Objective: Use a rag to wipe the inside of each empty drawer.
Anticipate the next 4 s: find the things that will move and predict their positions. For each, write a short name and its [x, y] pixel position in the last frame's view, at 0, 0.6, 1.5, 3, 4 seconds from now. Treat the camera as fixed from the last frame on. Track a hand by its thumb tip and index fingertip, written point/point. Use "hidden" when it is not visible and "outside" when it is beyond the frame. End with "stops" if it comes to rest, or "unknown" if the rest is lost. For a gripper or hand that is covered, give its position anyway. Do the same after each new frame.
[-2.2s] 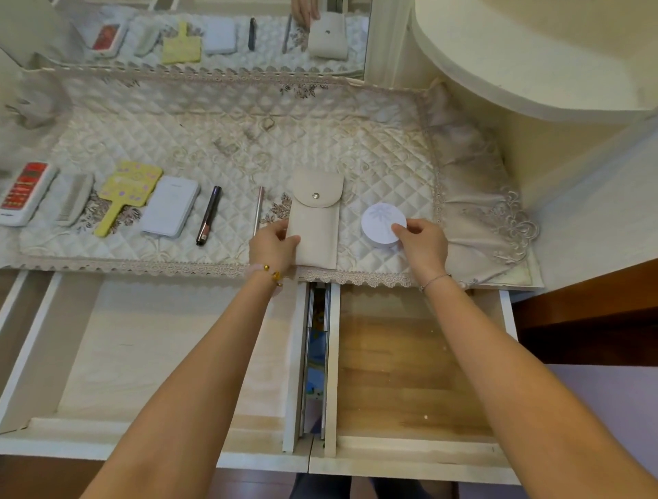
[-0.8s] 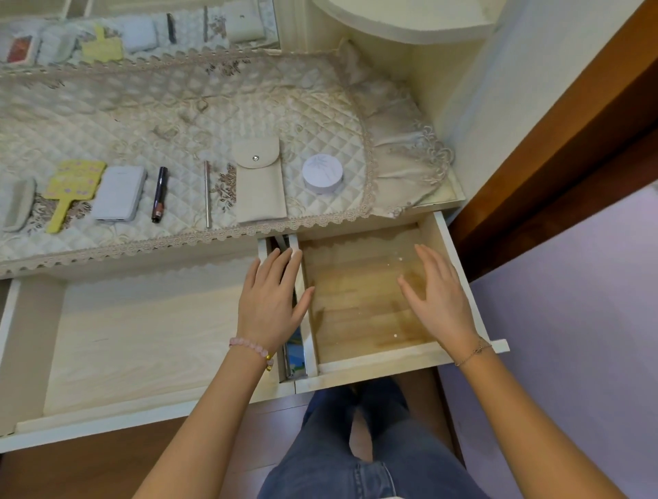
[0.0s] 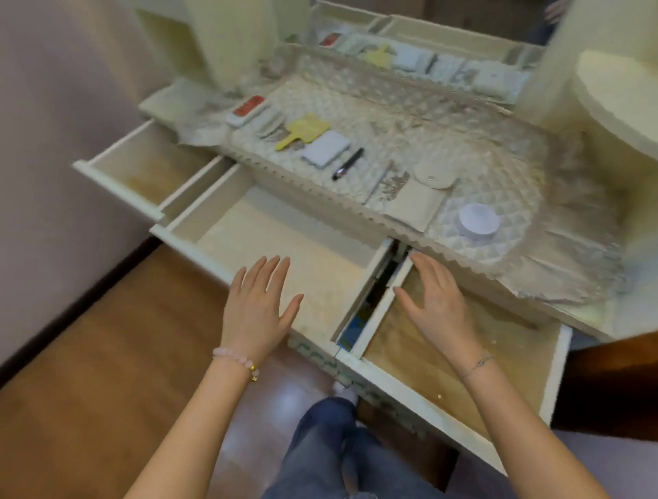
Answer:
left hand: [297, 294]/[282, 265] outside outside unknown
right hand: [395, 284]/[411, 250] [105, 390]/[95, 340] outside unknown

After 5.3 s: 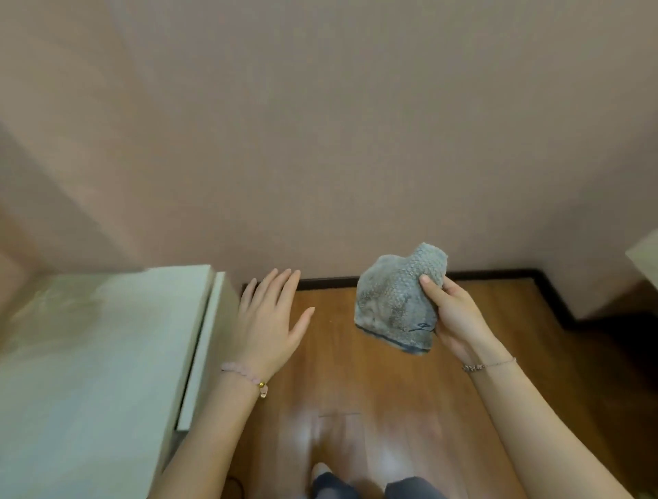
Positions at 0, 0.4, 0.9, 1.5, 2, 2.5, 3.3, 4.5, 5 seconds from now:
grey cleaning rag: [399, 298] [608, 377] outside outside outside outside outside outside outside
left hand: [309, 303]/[294, 276] [501, 334]/[483, 297] outside outside outside outside outside outside outside
right hand: [421, 277]/[411, 271] outside/[637, 354] outside outside outside outside outside outside outside

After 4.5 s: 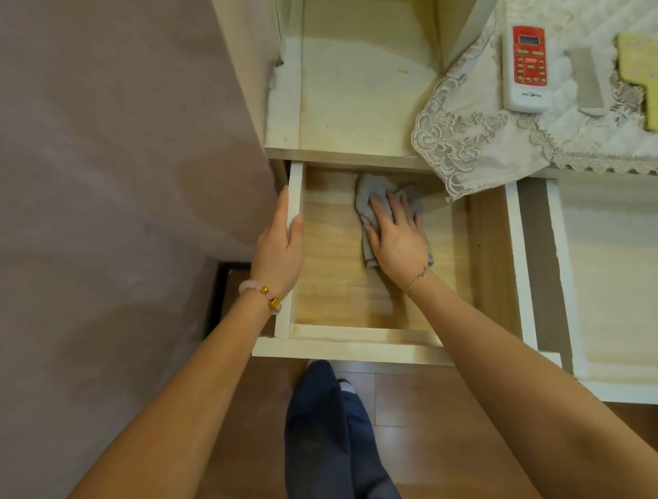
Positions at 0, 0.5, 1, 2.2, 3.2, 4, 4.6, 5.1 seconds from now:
grey cleaning rag: [386, 214] [355, 198] [350, 199] [370, 235] [326, 291] [417, 254] [379, 248] [401, 251]
right hand: [370, 223]/[376, 202] [336, 201]/[340, 178] [335, 199]/[336, 178] [364, 253]/[362, 220] [337, 310]/[311, 305] [413, 259]/[407, 228] [371, 265]/[395, 226] [409, 243]/[401, 237]

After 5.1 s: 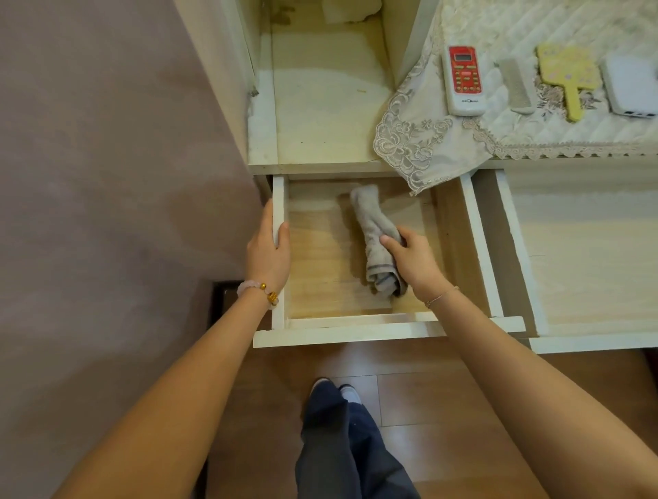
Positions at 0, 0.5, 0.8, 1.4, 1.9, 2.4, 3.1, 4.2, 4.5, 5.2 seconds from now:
grey cleaning rag: [378, 245] [471, 266] [562, 275] outside [606, 222] [559, 232] [507, 224] outside outside [533, 264]
left hand: [283, 222]/[270, 196] [308, 240]/[292, 208] [418, 268]/[405, 227] [573, 240]/[529, 208] [520, 222]/[491, 207] [513, 232]/[494, 219] [513, 231]/[492, 213] [526, 232]/[510, 207] stops
right hand: [384, 236]/[377, 232] [481, 253]/[464, 249] [579, 266]/[559, 255] outside [617, 221]/[607, 217] [539, 235]/[536, 213] [488, 224]/[482, 202] outside [656, 235]/outside [520, 279]/[503, 253]

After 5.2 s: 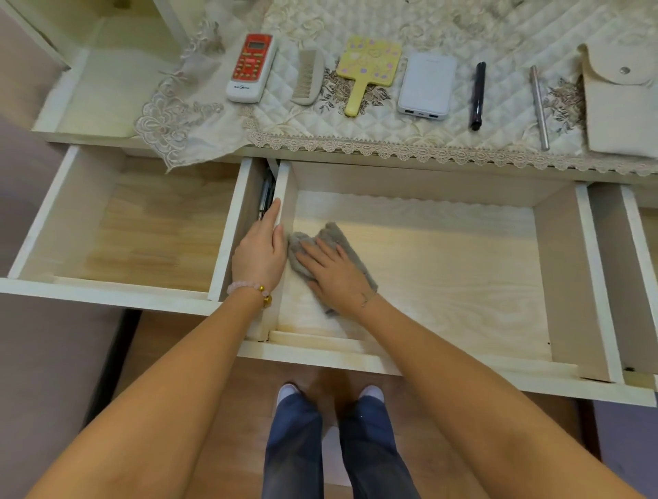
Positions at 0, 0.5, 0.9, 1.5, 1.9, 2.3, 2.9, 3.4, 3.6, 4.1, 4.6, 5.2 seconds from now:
grey cleaning rag: [329, 262] [510, 294] [434, 293] [347, 303] [501, 304] [506, 301] [456, 288] [461, 295] [484, 297] outside outside outside
left hand: [279, 224]/[277, 197] [279, 223]/[276, 198] [279, 224]/[276, 197] [278, 223]/[276, 197] [280, 224]/[277, 198] [280, 223]/[276, 198] [280, 222]/[276, 197] [280, 224]/[276, 198] [291, 236]/[287, 210] [560, 298]/[543, 271] outside/[629, 227] [650, 252]/[613, 227]
right hand: [308, 275]/[300, 247] [492, 295]/[491, 262] [412, 306]/[401, 275] [341, 322]/[315, 319] [495, 321]/[482, 282] [481, 311]/[481, 272] [450, 276]/[446, 254] [477, 275]/[476, 256] [505, 278]/[504, 256] outside outside outside

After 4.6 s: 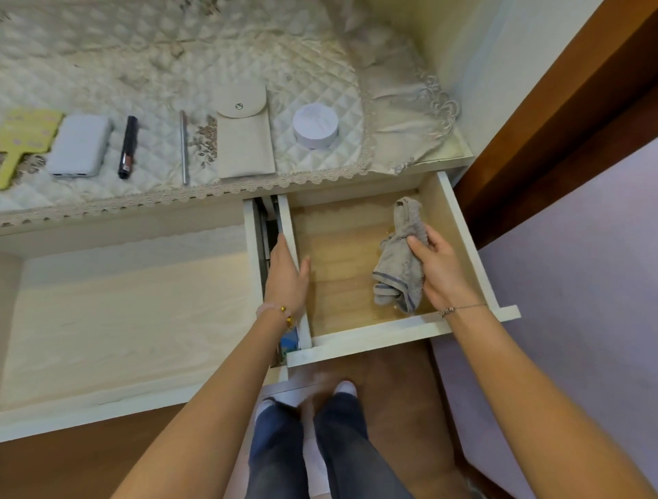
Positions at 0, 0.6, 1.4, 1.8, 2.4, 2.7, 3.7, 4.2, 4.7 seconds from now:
grey cleaning rag: [400, 258] [394, 237] [323, 231] [336, 228] [406, 225] [337, 252] [341, 294] [396, 287] [412, 263]
right hand: [406, 240]/[405, 226] [390, 220]/[388, 201] [301, 232]/[296, 214] [323, 228]/[319, 218] [388, 226]/[394, 212] [320, 259]/[315, 237] [335, 310]/[314, 303] [399, 304]/[376, 297] [406, 254]/[398, 234]

